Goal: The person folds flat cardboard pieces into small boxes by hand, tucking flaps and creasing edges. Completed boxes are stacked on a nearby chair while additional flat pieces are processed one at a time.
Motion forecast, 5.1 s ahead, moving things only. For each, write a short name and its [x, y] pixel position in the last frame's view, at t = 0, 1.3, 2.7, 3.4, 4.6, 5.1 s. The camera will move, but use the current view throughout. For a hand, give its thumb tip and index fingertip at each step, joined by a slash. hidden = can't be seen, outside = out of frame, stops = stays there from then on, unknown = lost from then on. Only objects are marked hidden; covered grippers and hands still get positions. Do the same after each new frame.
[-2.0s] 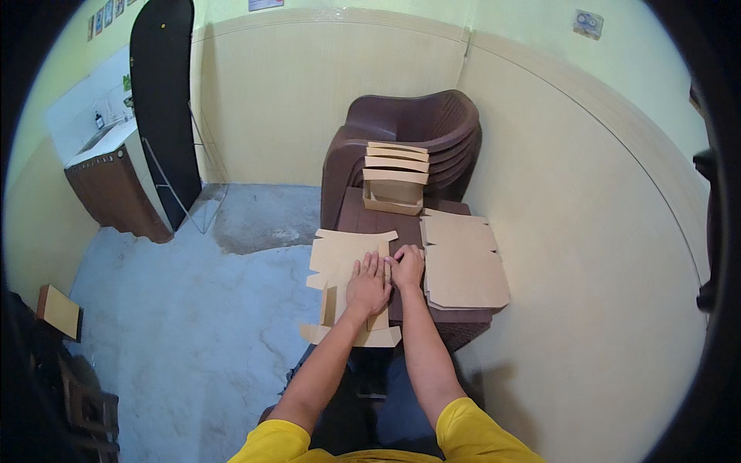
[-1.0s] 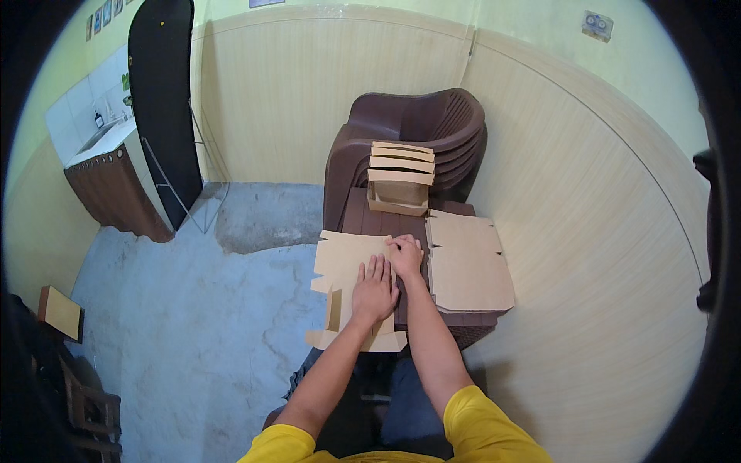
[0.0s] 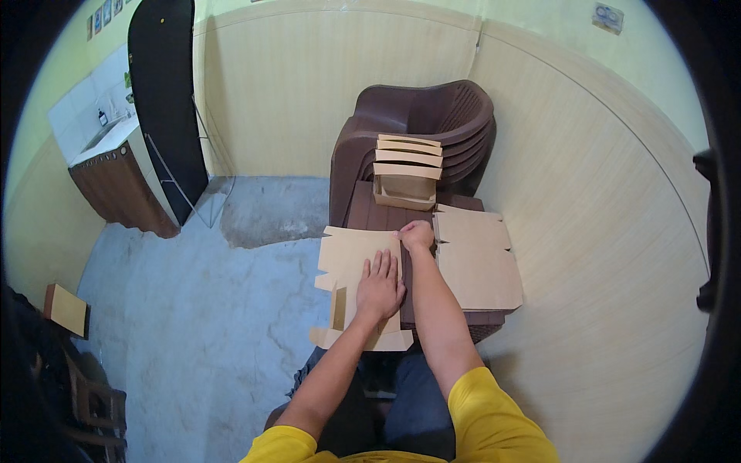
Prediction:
brown cardboard box blank: [361, 286] [360, 282] [365, 276] [345, 278] [355, 278] [355, 277]
right hand: [394, 235]/[403, 233] [401, 264]/[407, 262] [378, 309]/[379, 296] [377, 285]/[386, 276] [387, 294]/[406, 286] [388, 292]/[412, 289]

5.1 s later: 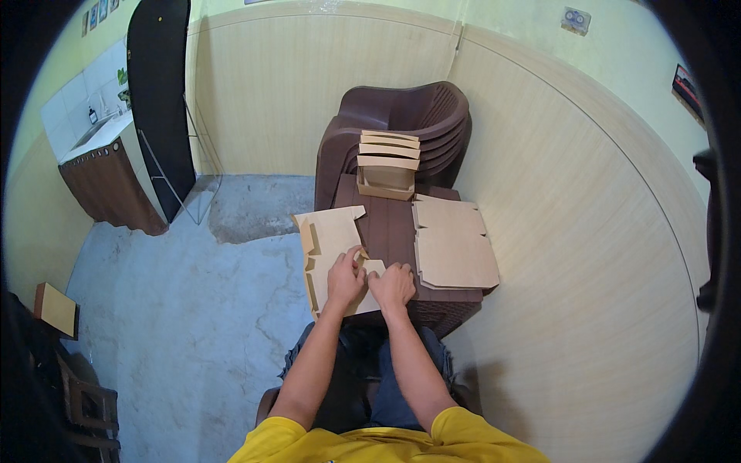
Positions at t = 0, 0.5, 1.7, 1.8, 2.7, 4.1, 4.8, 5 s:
left hand: [363, 271]/[360, 247] [362, 269]/[358, 243] [371, 285]/[369, 268] [370, 284]/[369, 268] unknown
right hand: [372, 274]/[394, 271] [371, 274]/[397, 272] [374, 294]/[384, 289] [374, 293]/[384, 289] [374, 287]/[386, 288] [382, 287]/[386, 282] [382, 285]/[393, 282] [384, 277]/[393, 276]

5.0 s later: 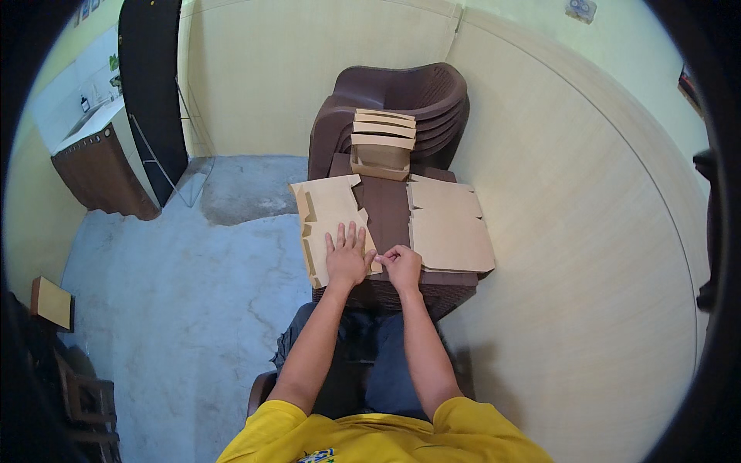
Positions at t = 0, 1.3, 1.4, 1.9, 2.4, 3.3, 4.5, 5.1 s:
brown cardboard box blank: [335, 229] [351, 233] [351, 233] [352, 233] [352, 231] [349, 225] [319, 248] [317, 249]
left hand: [372, 251]/[360, 228] [323, 284]/[315, 277] [322, 283]/[314, 277] [323, 284]/[331, 274] [330, 274]/[325, 273] [324, 265]/[298, 253] [365, 282]/[357, 278] [365, 281]/[357, 279]
right hand: [377, 259]/[386, 258] [381, 286]/[384, 279] [382, 285]/[385, 279] [380, 286]/[370, 273] [379, 273]/[383, 267] [387, 258]/[402, 252] [363, 269]/[376, 256] [368, 249]/[380, 252]

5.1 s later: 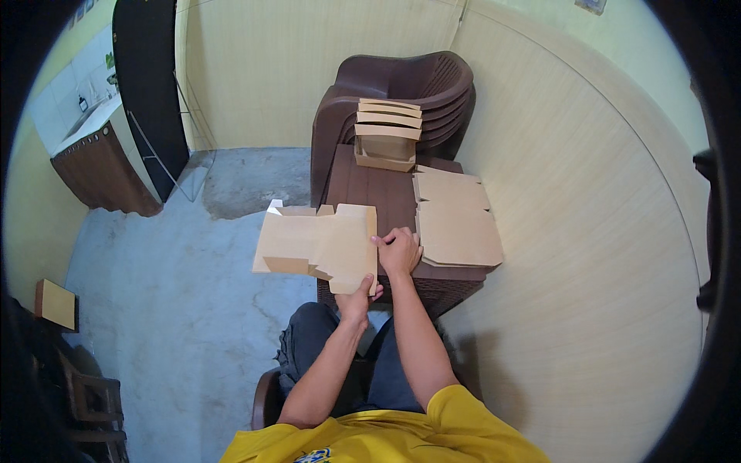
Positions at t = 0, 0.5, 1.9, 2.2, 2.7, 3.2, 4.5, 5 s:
brown cardboard box blank: [321, 243] [320, 245] [356, 250] [354, 245] [354, 236] [354, 240] [359, 240] [358, 245]
left hand: [371, 275]/[362, 273] [373, 280]/[359, 274] [334, 249]/[334, 241] [365, 277]/[351, 241] [350, 260]/[330, 238] [345, 267]/[331, 234] [317, 272]/[329, 257] [323, 268]/[325, 255]
right hand: [373, 242]/[386, 245] [374, 233]/[385, 237] [413, 239]/[408, 224] [393, 226]/[391, 213] [365, 257]/[379, 236] [378, 257]/[381, 231] [409, 275]/[392, 257] [404, 269]/[393, 258]

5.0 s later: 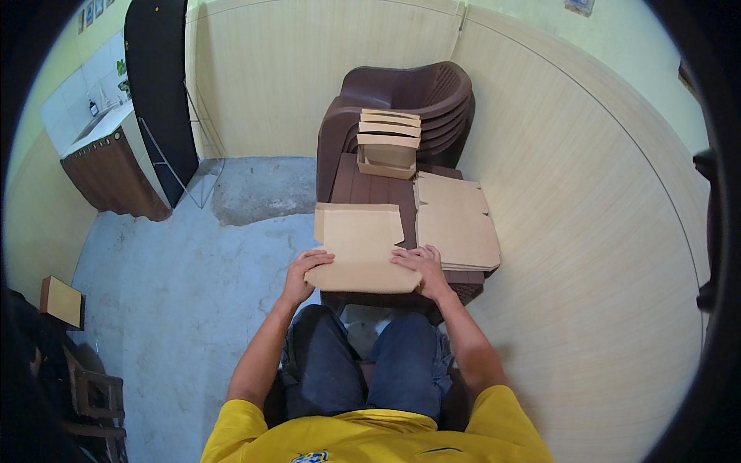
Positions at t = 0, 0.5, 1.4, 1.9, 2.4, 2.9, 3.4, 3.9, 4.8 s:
brown cardboard box blank: [360, 249] [358, 236] [358, 237] [341, 241] [341, 240] [339, 243] [343, 240] [350, 239] [352, 244]
left hand: [325, 270]/[328, 257] [326, 254]/[307, 241] [336, 251]/[319, 234] [359, 270]/[346, 248] [361, 267]/[353, 240] [362, 268]/[353, 242] [348, 251]/[326, 227] [369, 246]/[375, 240] [321, 249]/[301, 246]
right hand: [404, 273]/[393, 262] [392, 251]/[402, 243] [361, 260]/[383, 243] [360, 251]/[379, 234] [367, 247]/[381, 249] [371, 220]/[383, 226] [377, 215]/[383, 229] [398, 228]/[389, 224] [376, 281]/[384, 271]

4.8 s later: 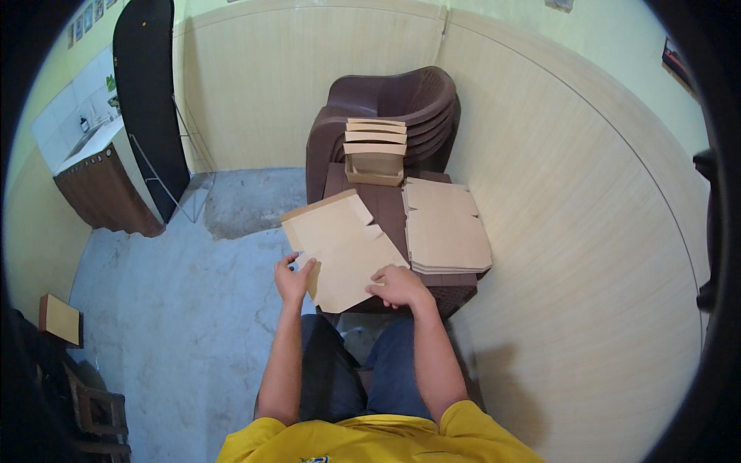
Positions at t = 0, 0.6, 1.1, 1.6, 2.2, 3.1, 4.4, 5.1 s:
brown cardboard box blank: [344, 252] [346, 252] [353, 260] [354, 269] [347, 270] [351, 256] [356, 259] [369, 247]
left hand: [313, 259]/[294, 257] [317, 251]/[310, 235] [320, 248]/[320, 244] [321, 251]/[322, 242] [307, 262]/[309, 253] [340, 297]/[330, 276] [338, 279]/[328, 255] [338, 265]/[325, 234]
right hand: [369, 288]/[377, 277] [372, 236]/[383, 214] [376, 237]/[380, 226] [375, 243]/[374, 238] [390, 226]/[378, 220] [329, 268]/[327, 245] [336, 263]/[340, 239] [345, 245]/[353, 225]

